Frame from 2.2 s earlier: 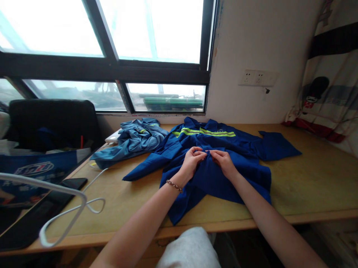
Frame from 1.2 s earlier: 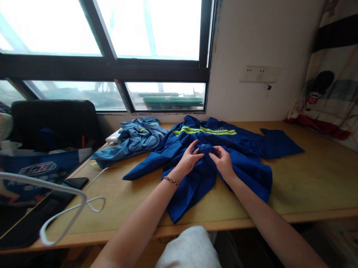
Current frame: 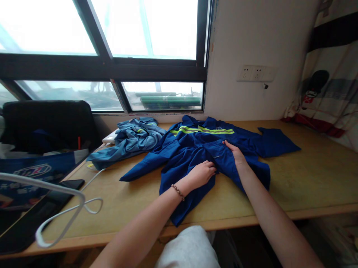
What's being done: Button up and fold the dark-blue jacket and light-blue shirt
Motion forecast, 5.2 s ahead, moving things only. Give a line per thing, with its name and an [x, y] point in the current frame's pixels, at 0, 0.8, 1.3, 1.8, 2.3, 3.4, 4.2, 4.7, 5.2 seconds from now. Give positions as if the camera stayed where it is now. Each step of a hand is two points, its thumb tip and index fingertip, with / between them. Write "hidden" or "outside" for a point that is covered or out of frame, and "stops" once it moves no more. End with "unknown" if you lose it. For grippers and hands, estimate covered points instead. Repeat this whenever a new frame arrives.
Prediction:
dark-blue jacket with reflective stripes: [210, 155] [211, 155] [211, 155] [210, 155] [210, 156] [210, 156] [210, 166] [226, 195] [228, 218]
left hand: [213, 173]/[218, 172] [210, 159]/[207, 158] [206, 154]/[205, 151] [206, 154]/[205, 152] [207, 154]/[206, 155] [206, 157]/[202, 152] [127, 218]/[130, 206] outside/[52, 258] outside

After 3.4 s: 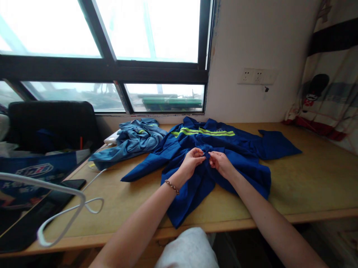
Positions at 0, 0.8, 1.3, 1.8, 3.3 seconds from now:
dark-blue jacket with reflective stripes: [211, 158] [211, 167] [227, 196] [228, 219] [224, 189]
left hand: [207, 158]/[203, 153] [129, 217]/[132, 205] outside/[57, 254] outside [201, 147]/[214, 156]
right hand: [209, 152]/[210, 158] [292, 194]/[286, 186] outside [356, 226]/[336, 215] [258, 136]/[249, 127]

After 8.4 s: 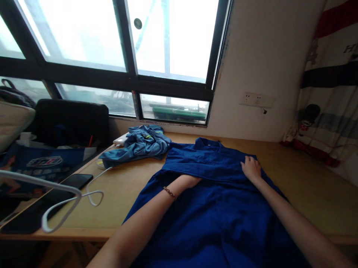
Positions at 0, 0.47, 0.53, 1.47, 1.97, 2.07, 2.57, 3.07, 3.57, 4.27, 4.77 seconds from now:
dark-blue jacket with reflective stripes: [213, 199] [213, 200] [213, 200] [215, 195] [223, 170] [223, 167] [224, 195] [222, 206] [232, 199] [231, 212] [227, 202]
right hand: [242, 163]/[245, 159] [215, 176]/[213, 166] [220, 174]/[219, 164] [251, 161]/[255, 162] [264, 121]/[269, 120] [269, 121]/[275, 117] [287, 217]/[281, 212] [291, 227]/[273, 214] [296, 187]/[281, 181] [276, 254]/[262, 212] [238, 187]/[239, 190]

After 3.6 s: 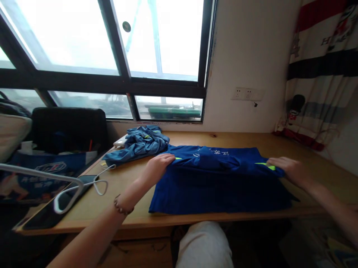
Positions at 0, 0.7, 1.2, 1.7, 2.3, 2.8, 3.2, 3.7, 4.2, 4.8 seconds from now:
dark-blue jacket with reflective stripes: [219, 177] [218, 186] [217, 184] [212, 185] [215, 184] [217, 185] [236, 174] [268, 180] [274, 169] [263, 156]
left hand: [166, 165]/[178, 160] [188, 219]/[194, 195] [197, 176]/[195, 182] [220, 194]/[217, 179] [193, 202]/[192, 186] [171, 200]/[173, 186] [182, 160]/[185, 152] [178, 162]/[179, 163] stops
right hand: [279, 168]/[267, 164] [260, 220]/[251, 191] [231, 173]/[232, 175] [225, 180]/[226, 172] [271, 195]/[266, 182] [262, 203]/[253, 182] [230, 188]/[230, 175] [243, 170]/[252, 168] [251, 161]/[258, 160] unknown

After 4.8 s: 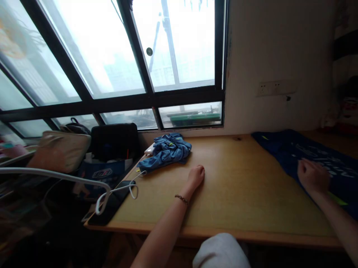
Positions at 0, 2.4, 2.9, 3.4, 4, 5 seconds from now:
light-blue shirt: [168, 151] [216, 158] [224, 170] [237, 188] [228, 202] [224, 199]
left hand: [203, 170]/[205, 172] [220, 185]/[220, 173] unknown

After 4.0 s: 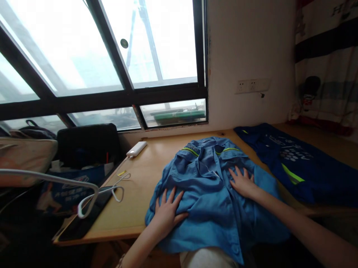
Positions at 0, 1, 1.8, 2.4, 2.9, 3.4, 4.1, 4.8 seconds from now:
left hand: [187, 216]/[184, 193] [202, 154]/[206, 156] [203, 160]/[204, 157] [203, 156]/[202, 155] [203, 155]/[202, 156] [201, 155]/[201, 155] [199, 153]/[199, 154] [199, 155]/[198, 156]
right hand: [231, 183]/[230, 171] [205, 160]/[208, 153] [209, 156]/[209, 157] [211, 149]/[209, 150] [208, 151]/[206, 151] unknown

